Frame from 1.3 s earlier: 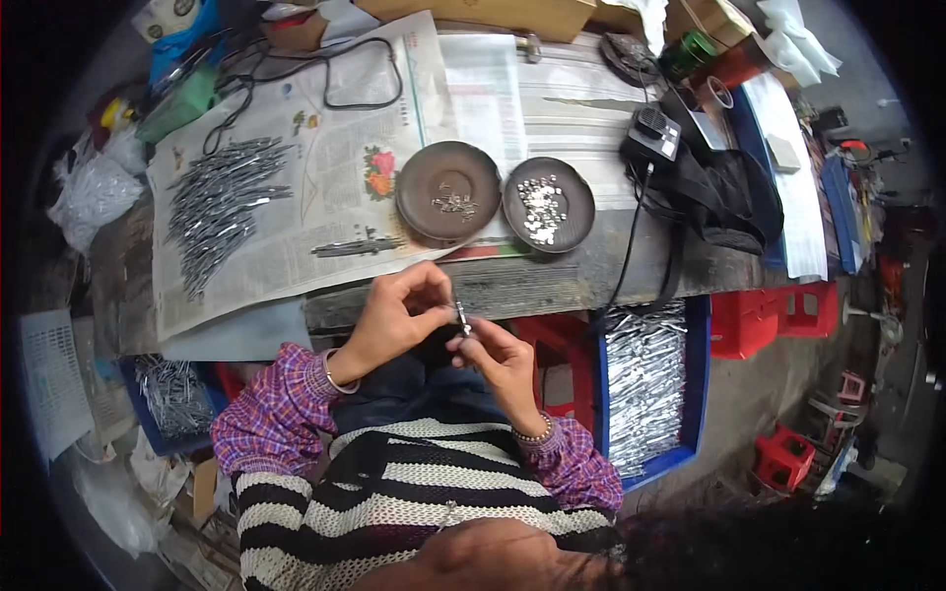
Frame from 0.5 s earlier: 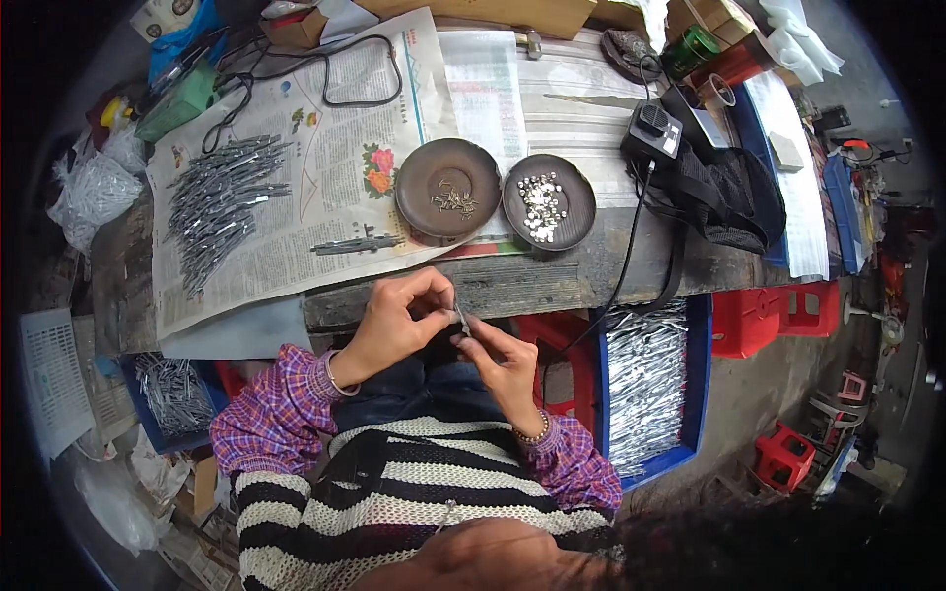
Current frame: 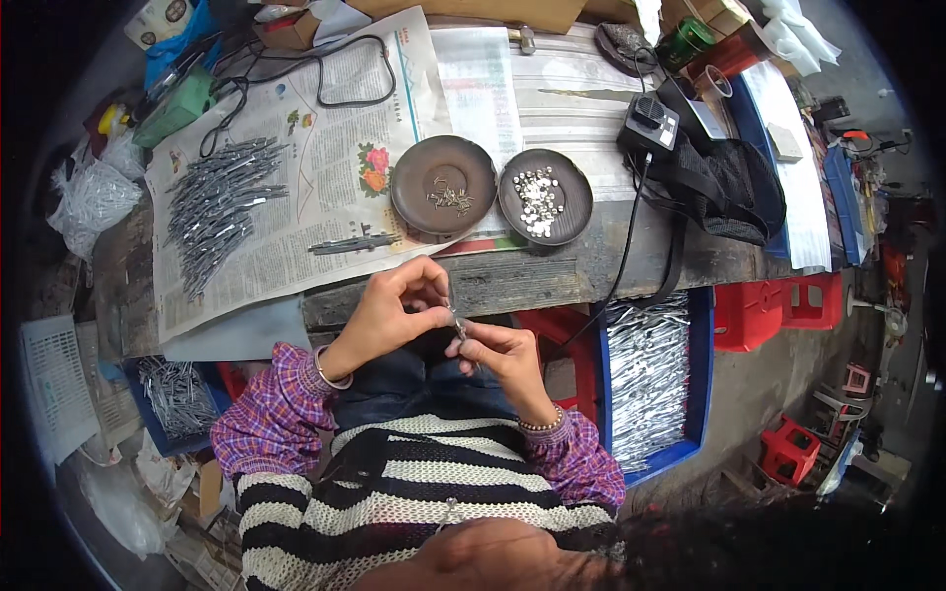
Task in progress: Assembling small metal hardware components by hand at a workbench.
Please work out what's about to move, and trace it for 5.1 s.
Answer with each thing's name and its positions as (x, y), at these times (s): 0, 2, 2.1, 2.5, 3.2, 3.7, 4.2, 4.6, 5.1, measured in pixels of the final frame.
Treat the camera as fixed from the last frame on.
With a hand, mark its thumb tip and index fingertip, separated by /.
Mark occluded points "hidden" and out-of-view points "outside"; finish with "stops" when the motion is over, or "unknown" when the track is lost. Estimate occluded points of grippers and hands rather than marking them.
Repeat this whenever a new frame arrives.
left hand: (446, 313)/(441, 293) (455, 318)/(464, 296) (454, 320)/(464, 298) (452, 323)/(466, 306) stops
right hand: (464, 345)/(453, 326) (478, 319)/(483, 312) (477, 319)/(485, 311) (475, 317)/(493, 310) (471, 320)/(487, 310) (472, 322)/(476, 303) (479, 316)/(473, 308) (480, 316)/(477, 314) (481, 317)/(473, 319)

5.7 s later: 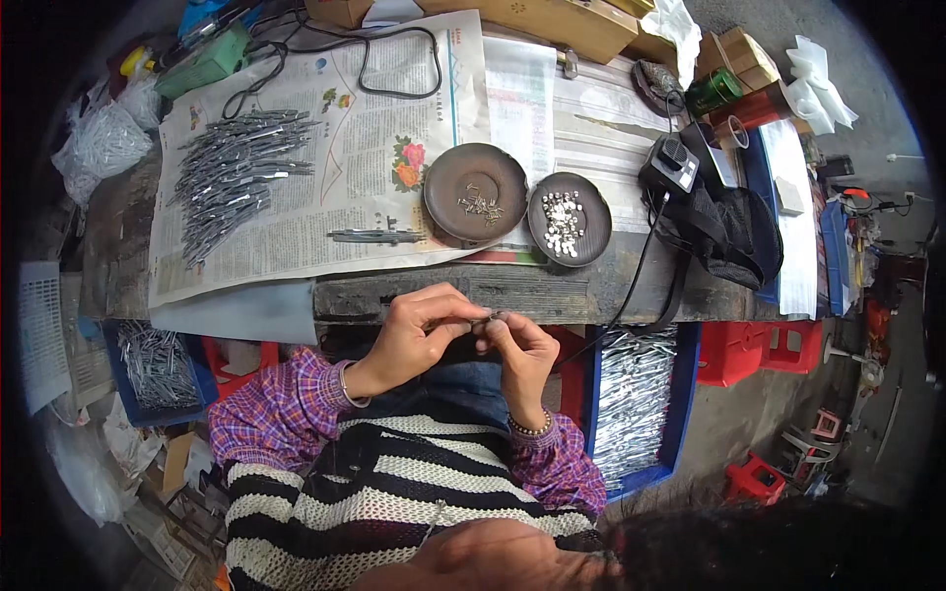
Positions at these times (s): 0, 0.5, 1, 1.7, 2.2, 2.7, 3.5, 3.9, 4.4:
right hand: (492, 323)/(487, 315) (496, 323)/(483, 323) (490, 328)/(480, 326) (486, 327)/(479, 326) (479, 327)/(476, 323) (513, 314)/(512, 303) (494, 328)/(492, 319) (491, 327)/(488, 335) (487, 325)/(477, 330)

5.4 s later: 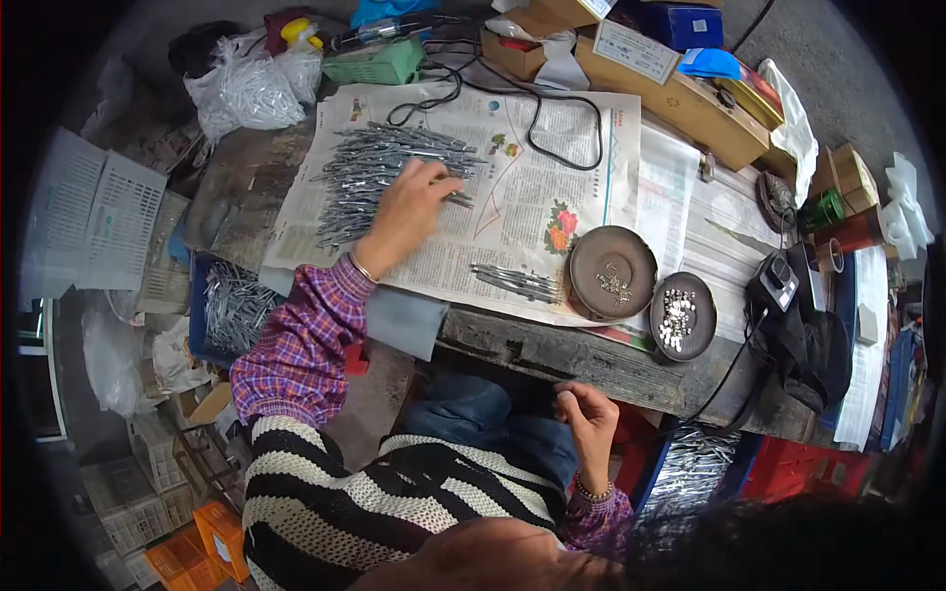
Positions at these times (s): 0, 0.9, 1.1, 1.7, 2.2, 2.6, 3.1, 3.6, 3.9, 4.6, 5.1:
slim metal compass-like part: hidden (532, 331) (582, 382) (581, 398) (589, 383) (584, 378) (577, 375) (577, 375) (573, 380) (577, 385) (570, 364)
left hand: (444, 203)/(461, 190) (526, 396)/(542, 395) (549, 433)/(569, 436) (564, 300)/(586, 285) (567, 328)/(569, 322) (568, 367)/(574, 360) (569, 371)/(576, 354) (570, 372)/(578, 352) (567, 379)/(577, 357) (574, 371)/(583, 352) (573, 350)/(582, 346)
right hand: (564, 395)/(559, 389) (568, 377)/(537, 365) (586, 379)/(562, 369) (581, 402)/(570, 382) (593, 396)/(583, 375) (586, 395)/(583, 373) (579, 397)/(579, 373) (578, 398)/(579, 377) (574, 402)/(567, 383) (578, 400)/(571, 381) (612, 391)/(617, 377)

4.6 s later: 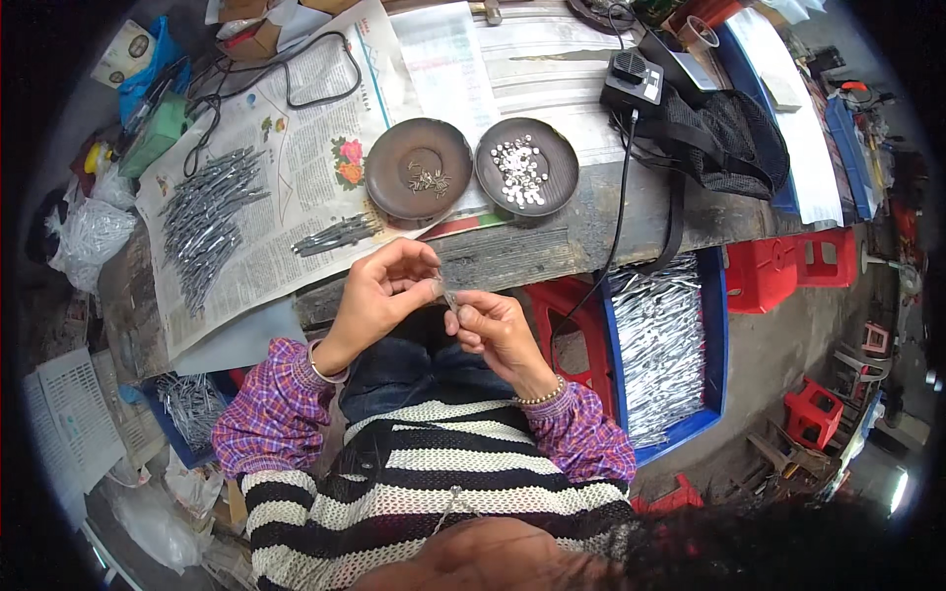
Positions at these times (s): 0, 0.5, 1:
slim metal compass-like part: (449, 298) (408, 287) (382, 248)
left hand: (433, 287)/(432, 263) (402, 272)/(410, 262) (374, 252)/(377, 242)
right hand: (462, 312)/(446, 297) (491, 284)/(486, 268) (540, 220)/(535, 200)

